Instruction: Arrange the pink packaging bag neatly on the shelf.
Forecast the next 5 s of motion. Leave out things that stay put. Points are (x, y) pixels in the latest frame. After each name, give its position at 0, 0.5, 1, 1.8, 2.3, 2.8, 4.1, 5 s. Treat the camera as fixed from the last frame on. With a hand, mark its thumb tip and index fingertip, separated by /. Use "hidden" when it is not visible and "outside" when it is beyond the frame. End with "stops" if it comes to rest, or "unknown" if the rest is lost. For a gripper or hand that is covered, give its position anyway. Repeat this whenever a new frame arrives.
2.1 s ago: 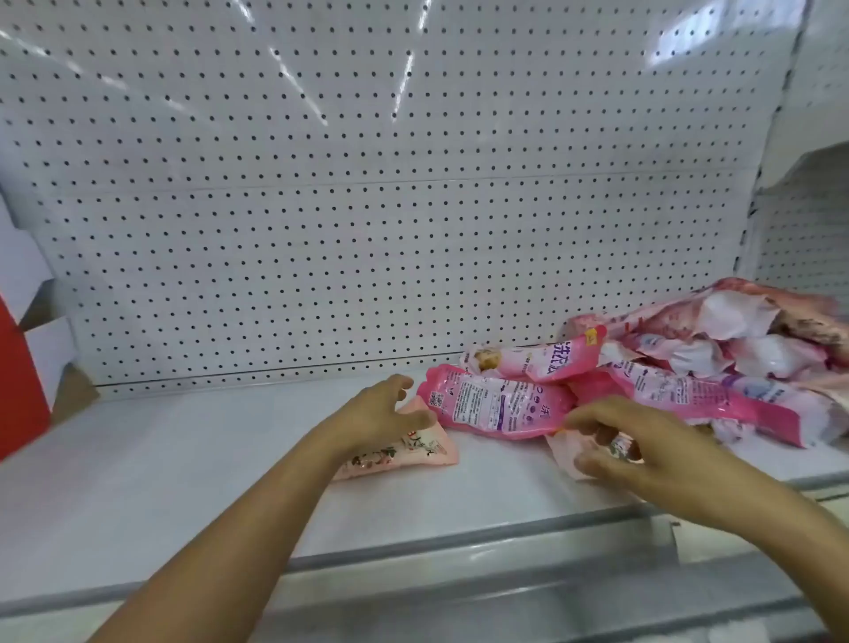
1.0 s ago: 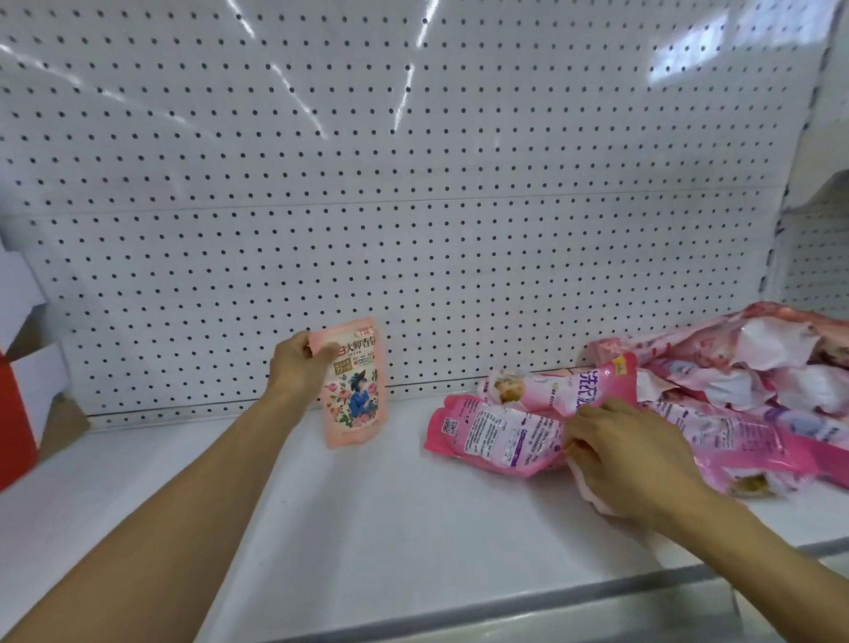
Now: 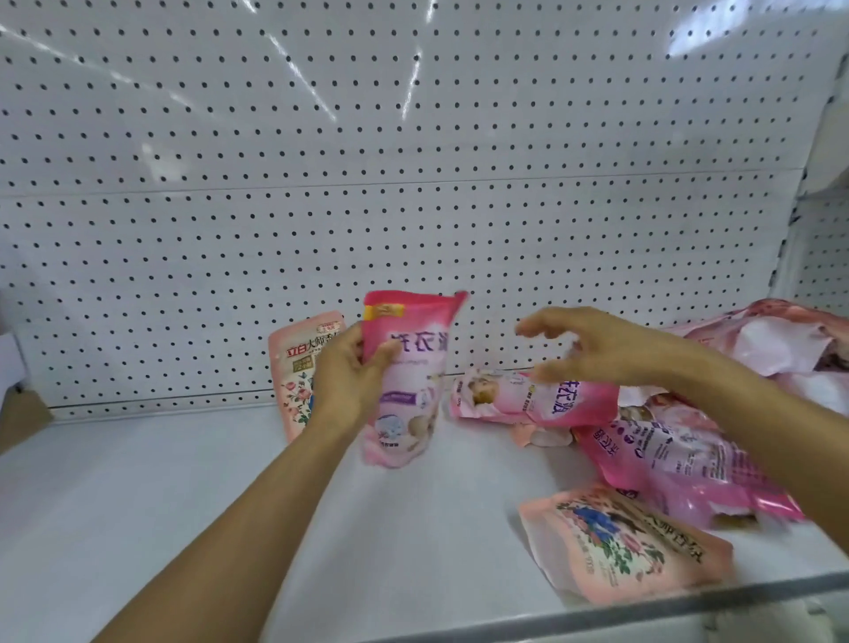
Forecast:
peach floral detergent pouch: (624, 544) (624, 544) (624, 544) (624, 544) (627, 551) (515, 491) (308, 469) (282, 467)
bright pink detergent pouch: (405, 378) (358, 382) (368, 384) (378, 375) stops
bright pink detergent pouch: (533, 399) (521, 373) (462, 346) (489, 311) stops
bright pink detergent pouch: (683, 467) (683, 467) (683, 467) (683, 467) (681, 466) (677, 470) (468, 416) (476, 408)
left hand: (395, 339)/(395, 333) (335, 342)/(332, 338) (348, 344)/(342, 339) (416, 404)/(400, 369) (646, 554)/(619, 515) (527, 483)/(517, 465) (273, 436)/(264, 426) (604, 428)/(577, 386)
right hand: (533, 375)/(514, 336) (552, 342)/(563, 353) (471, 287)/(466, 291) (602, 410)/(579, 376) (744, 462)/(773, 479) (667, 488)/(651, 413) (494, 344)/(490, 352) (638, 454)/(615, 425)

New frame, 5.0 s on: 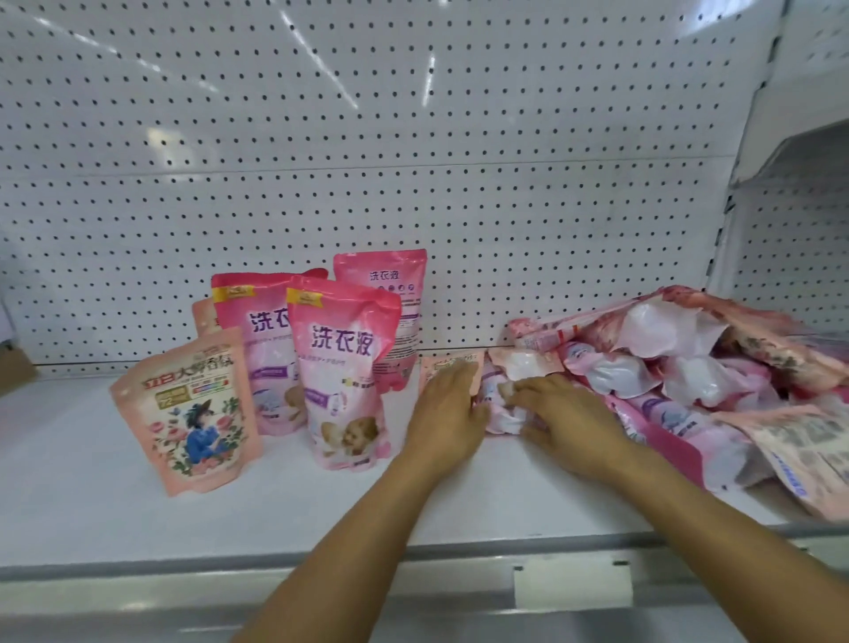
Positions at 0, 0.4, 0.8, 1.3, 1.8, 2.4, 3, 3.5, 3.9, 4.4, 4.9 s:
peach floral detergent pouch: (448, 374) (461, 407) (451, 410) (457, 413) (452, 422) (274, 415) (267, 422) (250, 419) stops
peach floral detergent pouch: (524, 362) (524, 362) (506, 360) (548, 354) (552, 380) (435, 400) (416, 406) (453, 384) stops
bright pink detergent pouch: (504, 402) (504, 402) (504, 402) (504, 402) (504, 402) (504, 402) (504, 402) (511, 409) (551, 434) (573, 414) (594, 399)
left hand: (485, 399)/(472, 361) (461, 390)/(456, 405) (469, 409)/(423, 387) (463, 410)/(464, 403) (465, 408)/(463, 394) (277, 383)/(264, 392) (273, 395)/(220, 369) (472, 431)/(481, 419) (529, 408)/(526, 419) (548, 375)/(548, 366) (561, 322)/(532, 288)
right hand: (517, 424)/(504, 399) (534, 393)/(562, 401) (508, 367)/(525, 353) (582, 348)/(575, 357) (556, 368)/(559, 377) (448, 421)/(445, 386) (441, 429)/(458, 383) (506, 435)/(521, 425) (586, 459)/(614, 467) (650, 415)/(651, 407) (609, 318)/(611, 310)

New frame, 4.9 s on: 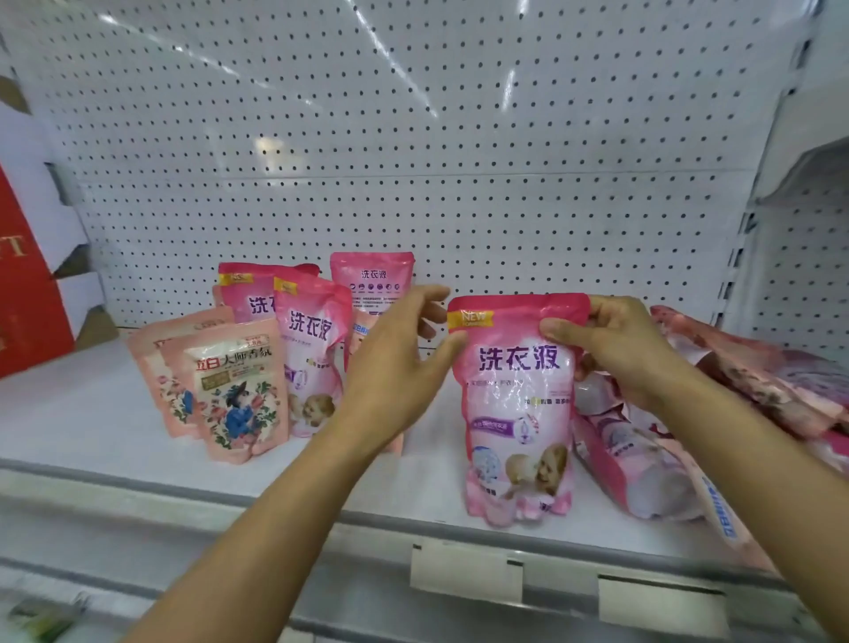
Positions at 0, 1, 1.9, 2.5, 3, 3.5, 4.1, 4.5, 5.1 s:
bright pink detergent pouch: (517, 404) (438, 327) (435, 331) (436, 333) (441, 323) (455, 314) (463, 278) stops
pale pink perfumed detergent pouch: (497, 352) (497, 352) (497, 352) (516, 347) (514, 306) (513, 315) (446, 332) (410, 341) (413, 323)
pale pink perfumed detergent pouch: (623, 347) (623, 347) (623, 347) (623, 347) (623, 347) (623, 347) (623, 347) (623, 347) (592, 348)
left hand: (467, 324)/(452, 292) (377, 287)/(374, 290) (428, 303)/(433, 251) (448, 295)/(431, 300) (459, 275)/(440, 282) (449, 272)/(465, 267) (444, 277)/(446, 278) (402, 266)/(397, 273) (481, 308)/(492, 287)
right hand: (543, 328)/(544, 320) (467, 285)/(464, 279) (456, 276)/(460, 296) (567, 326)/(570, 317) (561, 259)/(554, 233) (555, 254)/(546, 249) (480, 262)/(468, 251) (557, 310)/(557, 285) (594, 358)/(604, 331)

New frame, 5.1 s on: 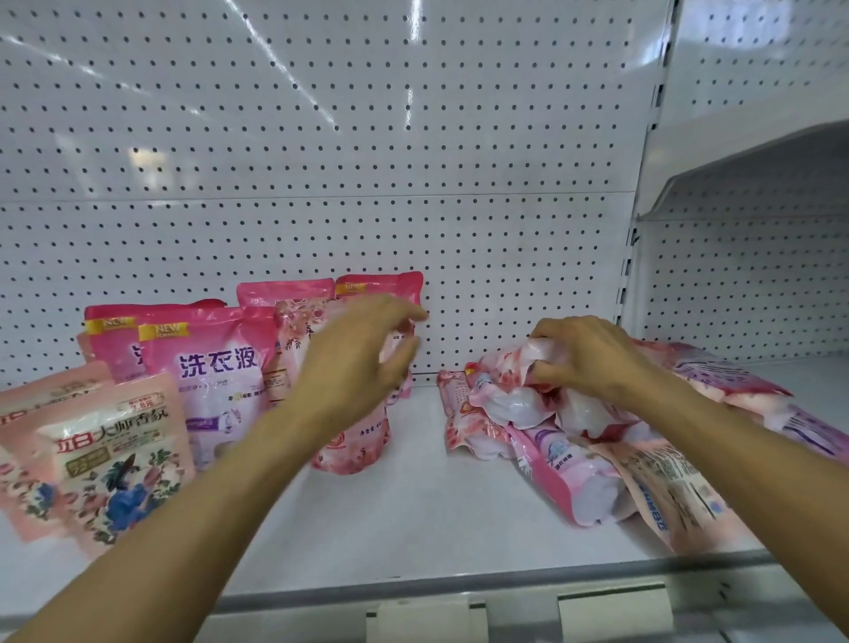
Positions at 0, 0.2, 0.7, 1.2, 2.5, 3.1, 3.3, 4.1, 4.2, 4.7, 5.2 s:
pale pink perfumed detergent pouch: (524, 365) (525, 384) (511, 411) (464, 402) (265, 429) (263, 419) stops
peach floral detergent pouch: (670, 491) (670, 491) (670, 491) (682, 498) (388, 435) (392, 428) stops
pale pink perfumed detergent pouch: hidden (616, 341) (616, 341) (616, 341) (616, 341) (616, 341) (616, 341) (636, 330) (647, 323) (719, 286) (729, 268)
pale pink perfumed detergent pouch: hidden hidden (580, 368) (580, 368) (580, 368) (580, 368) (580, 368) (588, 362) (586, 363) (556, 325) (529, 273)
left hand: (416, 337)/(424, 314) (467, 371)/(469, 385) (457, 377)/(446, 371) (429, 341)/(427, 333) (221, 361)/(198, 346) (237, 370)/(195, 305) (384, 425)/(382, 375) (583, 365)/(567, 339) (574, 365)/(571, 354) (518, 298)/(520, 327) (491, 234)/(507, 247)
right hand: (527, 374)/(532, 345) (543, 388)/(534, 365) (611, 378)/(607, 379) (624, 434)/(647, 445) (391, 386)/(390, 378) (412, 389)/(415, 344) (492, 438)/(488, 426) (641, 337)/(657, 352) (647, 320)/(663, 339) (716, 254)/(714, 261) (706, 194)/(698, 209)

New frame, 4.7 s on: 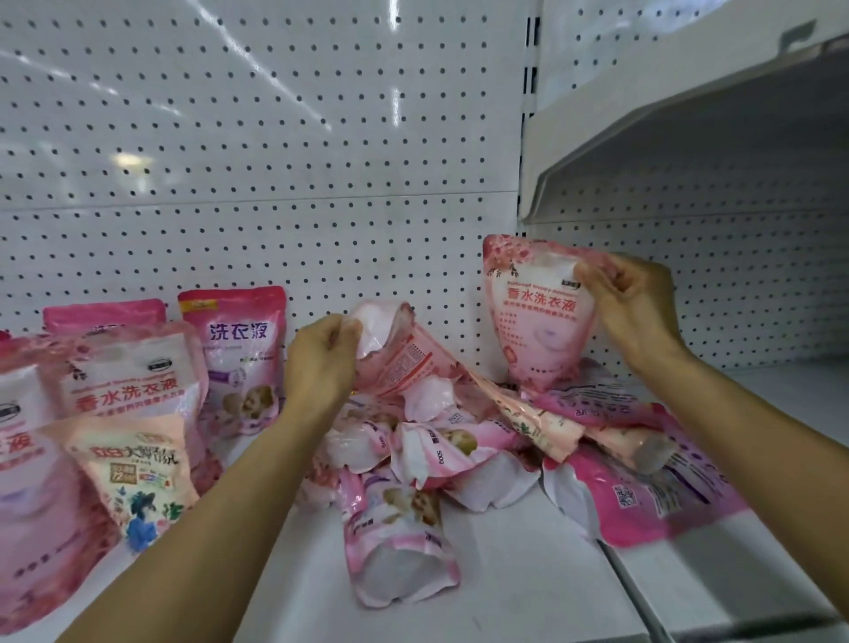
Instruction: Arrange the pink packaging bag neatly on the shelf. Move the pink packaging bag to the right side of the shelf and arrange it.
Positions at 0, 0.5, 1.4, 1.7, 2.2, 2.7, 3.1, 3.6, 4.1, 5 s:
peach floral detergent pouch: (133, 477) (133, 477) (133, 477) (133, 477) (133, 477) (133, 477) (143, 494) (139, 505) (130, 500) (130, 500)
pale pink perfumed detergent pouch: (541, 312) (502, 296) (246, 381) (304, 391) stops
pale pink perfumed detergent pouch: (395, 351) (324, 298) (39, 116) (114, 122) (328, 289) (321, 347) (259, 411) (211, 455) (215, 436) (215, 436)
peach floral detergent pouch: (531, 416) (531, 416) (531, 416) (531, 416) (531, 416) (531, 416) hidden hidden hidden (585, 369)
left hand: (352, 321)/(352, 355) (279, 251)/(300, 266) outside (28, 64)/(61, 45) (190, 307)/(232, 306) (182, 326)/(165, 284) (106, 423)/(118, 433) (117, 433)/(143, 391) (359, 468)/(366, 416) (550, 354)/(514, 347)
right hand: (575, 266)/(571, 275) (537, 197)/(539, 215) (282, 325)/(282, 330) (284, 238)/(324, 229) (412, 244)/(412, 246) (312, 216)/(324, 238) (182, 312)/(231, 315) (196, 377)/(226, 344) (475, 492)/(441, 414) (656, 412)/(624, 394)

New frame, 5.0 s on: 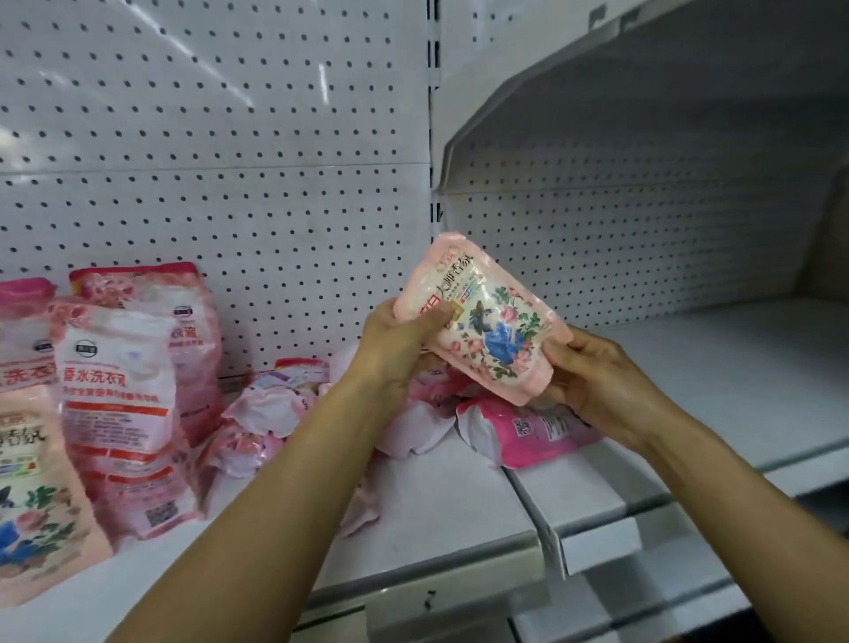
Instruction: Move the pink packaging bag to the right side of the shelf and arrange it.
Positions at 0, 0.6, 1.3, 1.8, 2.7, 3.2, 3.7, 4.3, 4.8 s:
peach floral detergent pouch: (484, 318) (723, 362) (760, 314) stops
peach floral detergent pouch: (530, 385) (530, 385) (530, 385) (497, 366) (686, 394) (685, 389) (705, 393) stops
bright pink detergent pouch: (506, 342) (506, 342) (502, 345) (407, 312) (415, 302) (363, 331) stops
bright pink detergent pouch: (528, 430) (528, 430) (528, 430) (528, 430) (528, 430) (528, 430) (552, 418) (561, 331) (575, 346)
left hand: (452, 307)/(426, 306) (547, 395)/(523, 368) (485, 328)/(483, 327) (362, 271)/(357, 283) (370, 258)/(377, 269) (323, 286)/(285, 262) (570, 397)/(524, 374) (565, 291)/(566, 287) (582, 382)/(574, 336)
right hand: (541, 350)/(519, 339) (763, 375)/(761, 364) (722, 386)/(735, 365) (494, 390)/(524, 338) (704, 421)/(705, 411) (680, 418)/(703, 399) (715, 399)/(723, 379) (724, 397)/(730, 380) (694, 399)/(726, 377)

